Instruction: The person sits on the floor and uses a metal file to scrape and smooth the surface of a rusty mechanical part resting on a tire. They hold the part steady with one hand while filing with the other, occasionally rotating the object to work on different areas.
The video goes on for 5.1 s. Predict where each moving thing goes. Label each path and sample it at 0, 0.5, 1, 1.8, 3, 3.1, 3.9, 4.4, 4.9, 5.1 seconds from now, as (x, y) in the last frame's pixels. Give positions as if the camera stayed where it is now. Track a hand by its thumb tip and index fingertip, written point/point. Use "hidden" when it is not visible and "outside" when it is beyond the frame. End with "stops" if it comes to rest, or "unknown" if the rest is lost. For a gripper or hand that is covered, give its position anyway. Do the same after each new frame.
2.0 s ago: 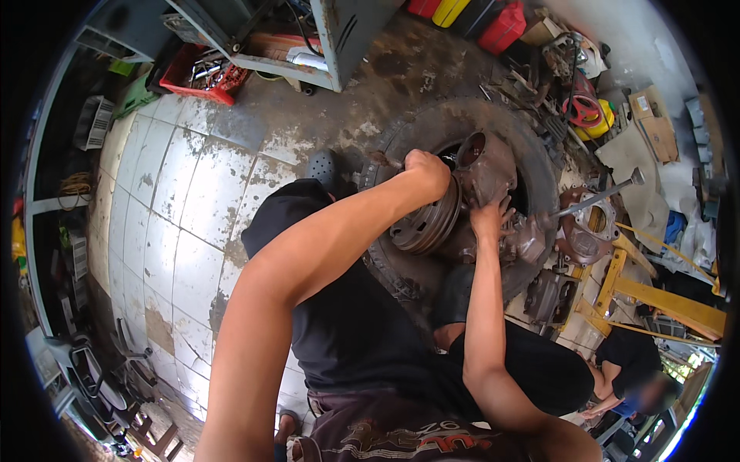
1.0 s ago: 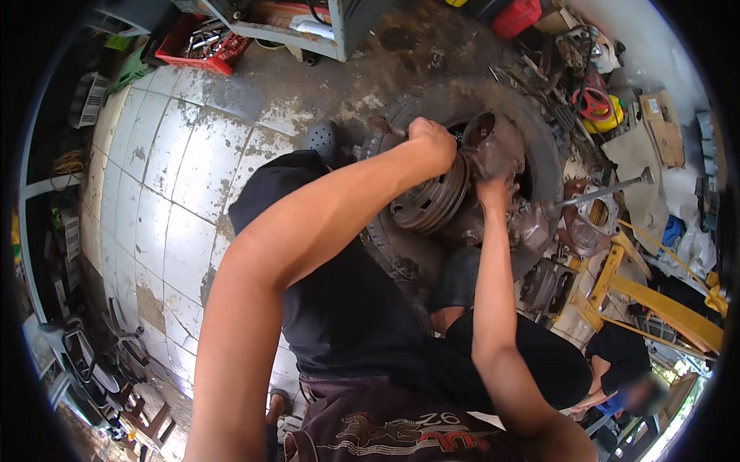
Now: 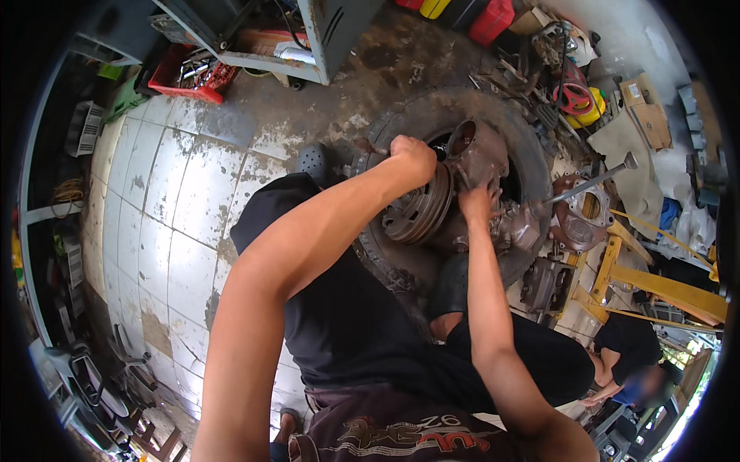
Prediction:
right hand: (460, 185)/(493, 166) (458, 183)/(492, 159) (458, 188)/(497, 168) (457, 188)/(496, 166) (465, 191)/(492, 177) (467, 189)/(494, 174) (463, 202)/(479, 180) (463, 197)/(475, 174) (464, 189)/(492, 162) (462, 187)/(496, 160)

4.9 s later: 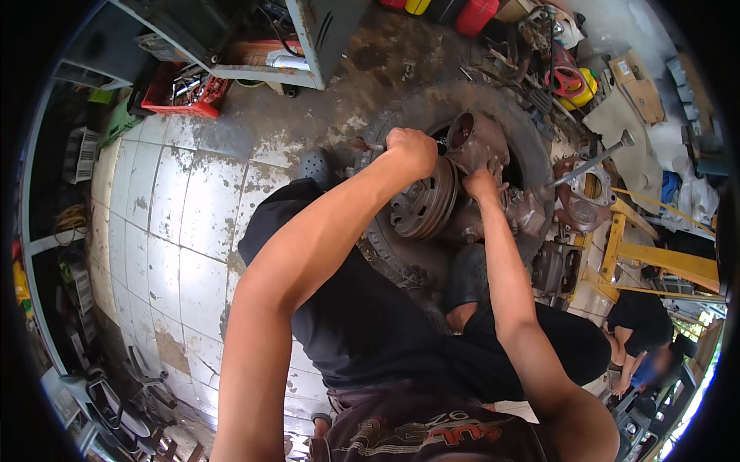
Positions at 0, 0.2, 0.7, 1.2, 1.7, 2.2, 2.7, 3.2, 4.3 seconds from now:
short thin metal rod: (377, 147) (376, 146) (443, 135) (440, 155) (458, 164) (459, 179) (459, 185) (453, 163) (455, 154)
slim pointed metal file: hidden hidden (481, 171) (532, 195) (555, 182) (556, 191) (556, 196) (557, 188) (536, 171)
thick rusty metal bar: hidden hidden (489, 164) (540, 181) (564, 167) (563, 175) (563, 181) (563, 171) (538, 156)
left hand: (412, 168)/(414, 160) (411, 164)/(413, 156) (443, 141)/(424, 143) (464, 155)/(452, 161) (466, 166)/(454, 172) (459, 183)/(453, 183) (457, 194)/(459, 184) (457, 161)/(443, 168) (434, 163)/(424, 163)
right hand: (462, 179)/(487, 151) (461, 178)/(491, 148) (491, 169)/(499, 169) (557, 196)/(560, 195) (567, 181)/(570, 178) (569, 195)/(568, 182) (568, 199)/(566, 188) (566, 188)/(565, 181) (520, 163)/(518, 153)

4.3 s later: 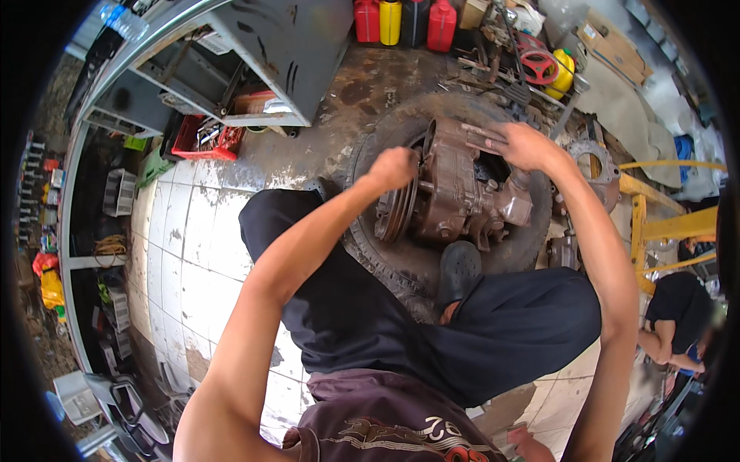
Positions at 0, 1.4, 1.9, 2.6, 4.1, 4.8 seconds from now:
short thin metal rod: (414, 157) (359, 128) (376, 137) (354, 126) (418, 156) (426, 152)
slim pointed metal file: (483, 148) (432, 153) (410, 168) (422, 185) (451, 156) (448, 157)
thick rusty metal bar: (481, 132) (440, 149) (395, 141) (366, 125) hidden hidden
left hand: (394, 168)/(389, 171) (365, 138)/(363, 135) (387, 143)/(393, 153) (364, 138)/(366, 136) (424, 171)/(416, 164) (429, 166)/(429, 153)
right hand: (461, 143)/(462, 137) (437, 153)/(443, 151) (408, 163)/(414, 158) (425, 186)/(435, 186) (450, 171)/(456, 176) (449, 171)/(453, 175)

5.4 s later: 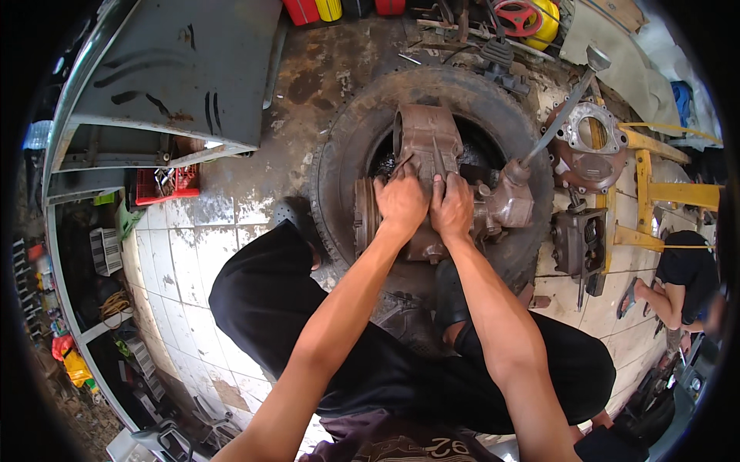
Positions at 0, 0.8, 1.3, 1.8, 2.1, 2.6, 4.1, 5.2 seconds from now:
short thin metal rod: (404, 163) (406, 154) (404, 147) (405, 148) (405, 145) (405, 150) (401, 151) (409, 159)

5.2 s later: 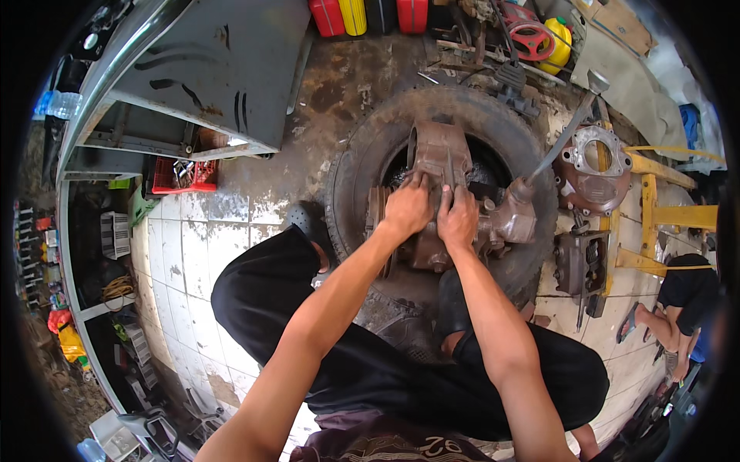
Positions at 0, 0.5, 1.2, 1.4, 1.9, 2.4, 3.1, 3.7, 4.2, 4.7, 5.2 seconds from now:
left hand: (427, 195)/(422, 176) (425, 191)/(422, 172) (426, 192)/(424, 177) (425, 190)/(423, 174) (427, 191)/(416, 181) (442, 184)/(415, 180) (433, 175)/(425, 181) (440, 182)/(418, 170) (440, 179)/(423, 174) stops

